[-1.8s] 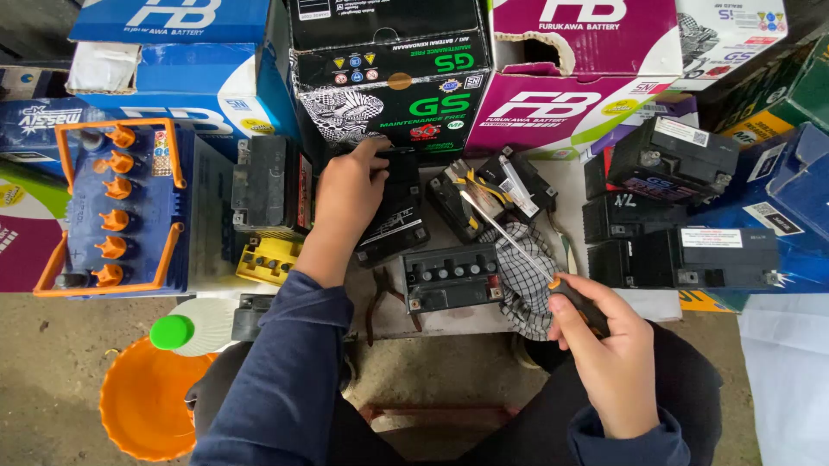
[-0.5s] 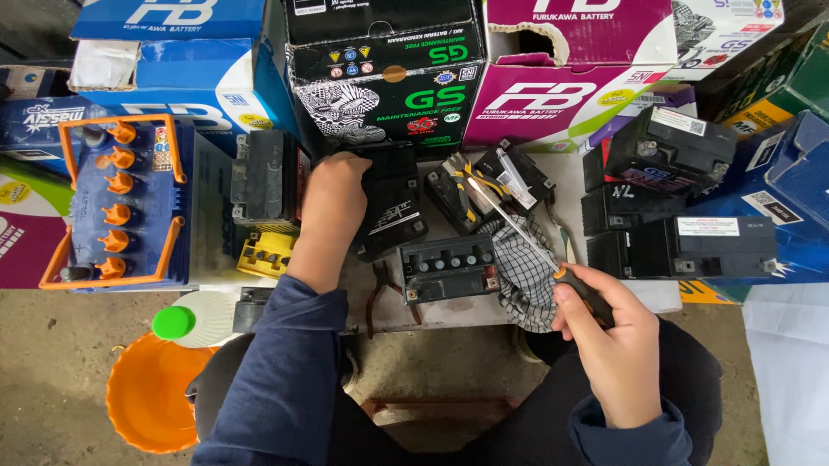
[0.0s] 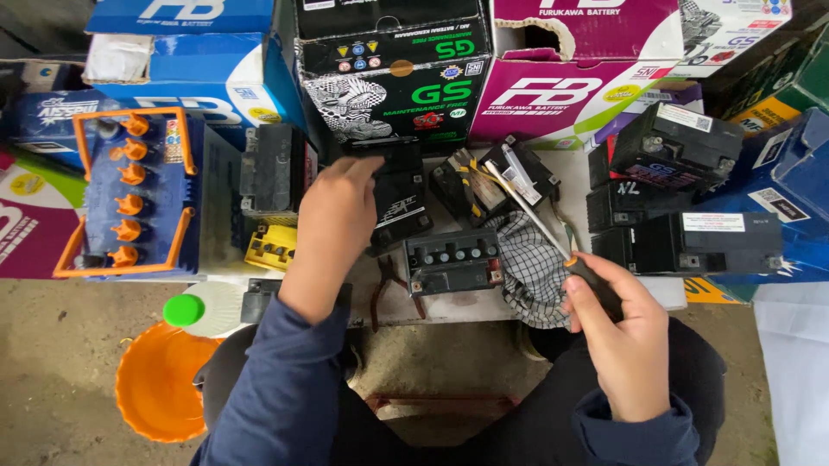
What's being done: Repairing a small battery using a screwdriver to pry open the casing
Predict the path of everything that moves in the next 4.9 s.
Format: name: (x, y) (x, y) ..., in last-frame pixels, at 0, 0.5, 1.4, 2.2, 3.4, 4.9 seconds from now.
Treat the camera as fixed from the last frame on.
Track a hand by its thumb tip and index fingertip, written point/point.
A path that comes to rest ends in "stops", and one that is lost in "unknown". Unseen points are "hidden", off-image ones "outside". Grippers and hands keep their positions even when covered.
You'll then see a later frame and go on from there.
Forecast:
screwdriver with black and orange handle: (561, 252) (572, 246) (660, 244) (611, 267) hidden (584, 218)
left hand: (362, 187)/(380, 160) (397, 164)/(391, 158) (394, 230)/(403, 202) (393, 285)/(398, 245) (394, 296)/(383, 257) (367, 271)/(383, 233)
right hand: (573, 280)/(572, 256) (580, 278)/(583, 255) (637, 285)/(649, 267) (569, 290)/(542, 279) outside (633, 233)/(646, 209)

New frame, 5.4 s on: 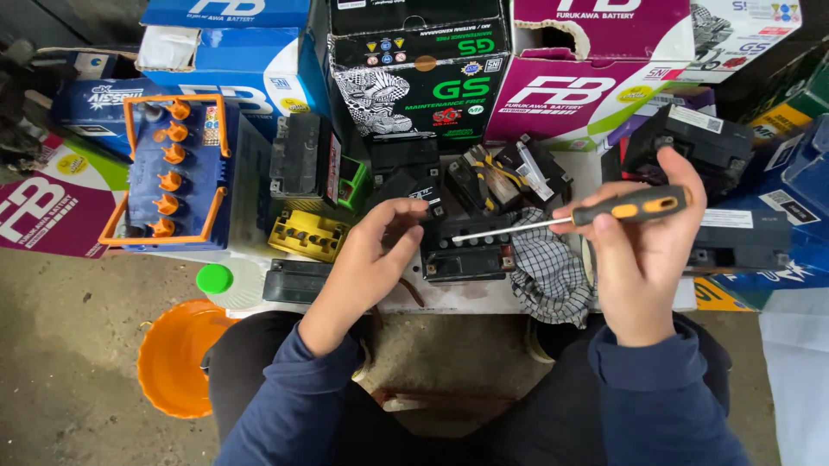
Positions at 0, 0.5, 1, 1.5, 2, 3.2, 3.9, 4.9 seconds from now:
screwdriver with black and orange handle: (570, 220) (549, 239) (552, 265) (556, 264) (556, 251) (559, 254) (551, 250) (590, 236)
left hand: (417, 230)/(427, 210) (435, 240)/(435, 211) (436, 240)/(436, 208) (436, 239)/(439, 206) (438, 237)/(440, 210) (436, 239)/(443, 216) (440, 245)/(441, 235) (389, 239)/(392, 227)
right hand: (602, 215)/(660, 160) (573, 245)/(635, 189) (577, 269)/(632, 264) (586, 271)/(632, 265) (594, 254)/(631, 243) (601, 253)/(641, 246) (594, 250)/(627, 242) (640, 243)/(668, 238)

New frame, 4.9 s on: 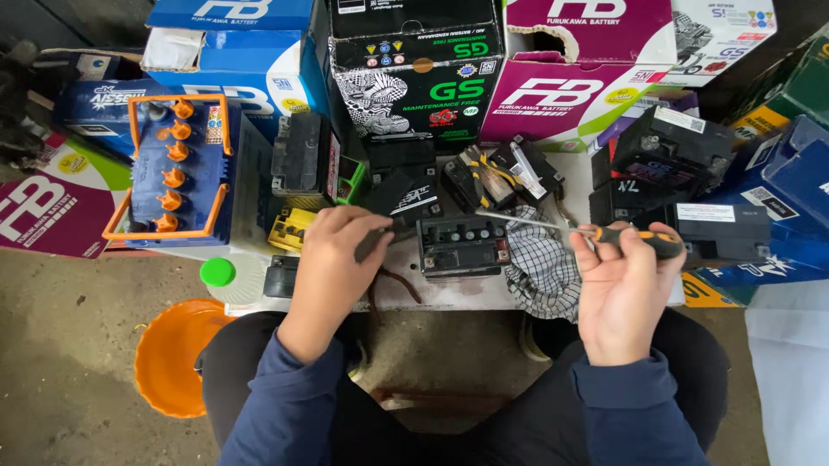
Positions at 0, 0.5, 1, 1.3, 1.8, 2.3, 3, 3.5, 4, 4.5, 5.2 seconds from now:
screwdriver with black and orange handle: (579, 230) (588, 230) (593, 231) (593, 231) (594, 248) (563, 262) (566, 245) (563, 248) (566, 256) (559, 249) (565, 249)
left hand: (387, 234)/(389, 222) (391, 278)/(399, 277) (412, 301)/(404, 282) (416, 300)/(400, 284) (391, 262)/(410, 235) (415, 250)/(446, 236) (408, 256)/(449, 235) (406, 256)/(453, 234) (409, 252)/(453, 237) stops
right hand: (626, 237)/(652, 231) (633, 237)/(662, 229) (637, 237)/(666, 231) (636, 238)/(665, 232) (632, 250)/(682, 240) (590, 264)/(638, 252) (601, 244)/(645, 219) (603, 248)/(637, 233) (592, 256)/(652, 237) (602, 246)/(633, 238) (611, 245)/(651, 234)

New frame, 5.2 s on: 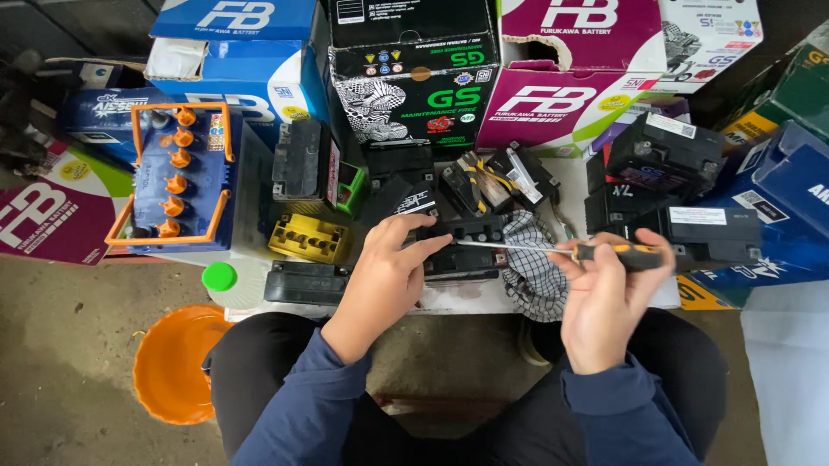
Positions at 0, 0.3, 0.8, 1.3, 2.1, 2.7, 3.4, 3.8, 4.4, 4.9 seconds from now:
screwdriver with black and orange handle: (561, 251) (564, 258) (552, 249) (569, 254) (550, 249) (546, 243) (558, 254) (555, 253) (547, 248) (565, 239)
left hand: (410, 254)/(450, 240) (408, 253)/(450, 237) (411, 254)/(452, 240) (412, 253)/(450, 239) (412, 252)/(452, 241) (415, 250)/(451, 235) (427, 248)/(443, 236) (439, 248)/(447, 235) (444, 250)/(445, 241) (411, 268)/(411, 256)
right hand: (605, 247)/(644, 236) (595, 258)/(640, 247) (598, 247)/(622, 241) (604, 252)/(659, 236) (595, 246)/(620, 239) (594, 239)/(615, 235) (589, 252)/(636, 240) (591, 251)/(636, 240) (596, 243)/(624, 230) (615, 237)/(642, 226)

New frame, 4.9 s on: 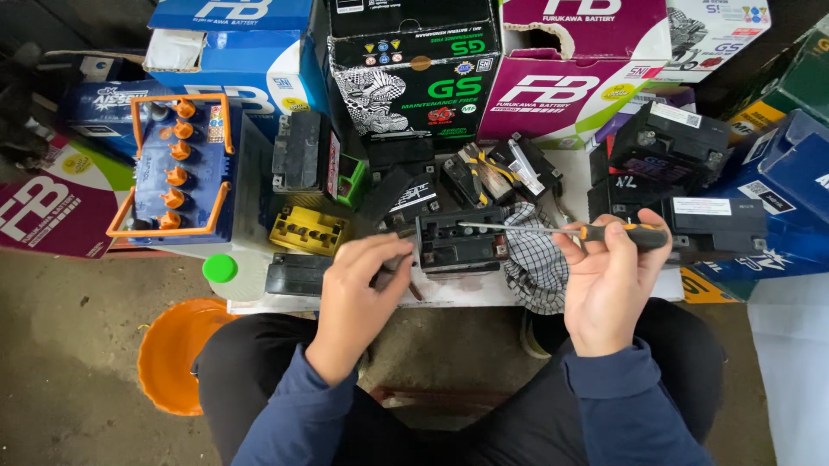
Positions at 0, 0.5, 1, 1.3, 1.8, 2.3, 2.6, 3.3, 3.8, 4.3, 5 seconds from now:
screwdriver with black and orange handle: (565, 230) (578, 229) (579, 228) (582, 230) (581, 230) (588, 243) (575, 244) (577, 240) (577, 242) (569, 239) (552, 239)
left hand: (409, 260)/(410, 248) (409, 280)/(415, 263) (406, 279)/(404, 274) (404, 278)/(402, 267) (406, 277)/(400, 243) (408, 237)/(418, 219) (458, 255)/(459, 232) (457, 249)/(462, 230) stops
right hand: (616, 227)/(644, 216) (632, 225)/(658, 218) (633, 223)/(659, 217) (634, 224)/(661, 218) (631, 224)/(659, 217) (619, 245)/(669, 230) (602, 244)/(661, 221) (611, 240)/(666, 219) (611, 241)/(661, 223) (613, 237)/(648, 226) (596, 236)/(624, 228)

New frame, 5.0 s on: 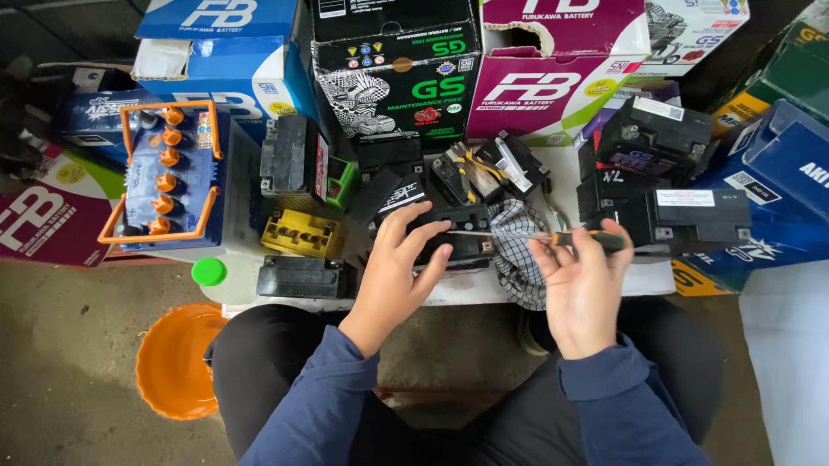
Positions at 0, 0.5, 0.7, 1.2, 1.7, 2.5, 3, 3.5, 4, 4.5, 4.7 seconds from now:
screwdriver with black and orange handle: (539, 236) (569, 234) (562, 232) (557, 230) (553, 229) (562, 224) (569, 224) (574, 225) (578, 227) (584, 241) (572, 246)
left hand: (447, 247)/(448, 223) (446, 248)/(447, 223) (446, 247)/(447, 223) (455, 228)/(451, 222) (456, 235)/(452, 223) (397, 259)/(393, 247) (396, 273)/(391, 271) (388, 275)/(392, 268) (384, 268)/(386, 247) (404, 248)/(416, 229) (453, 259)/(450, 232)
right hand: (581, 232)/(609, 222) (604, 232)/(648, 214) (599, 231)/(642, 214) (599, 226)/(631, 214) (598, 222)/(626, 208) (613, 215)/(641, 203) (618, 216)/(647, 205) (624, 218)/(653, 207) (628, 219)/(657, 208) (618, 238)/(669, 223) (600, 242)/(656, 227)

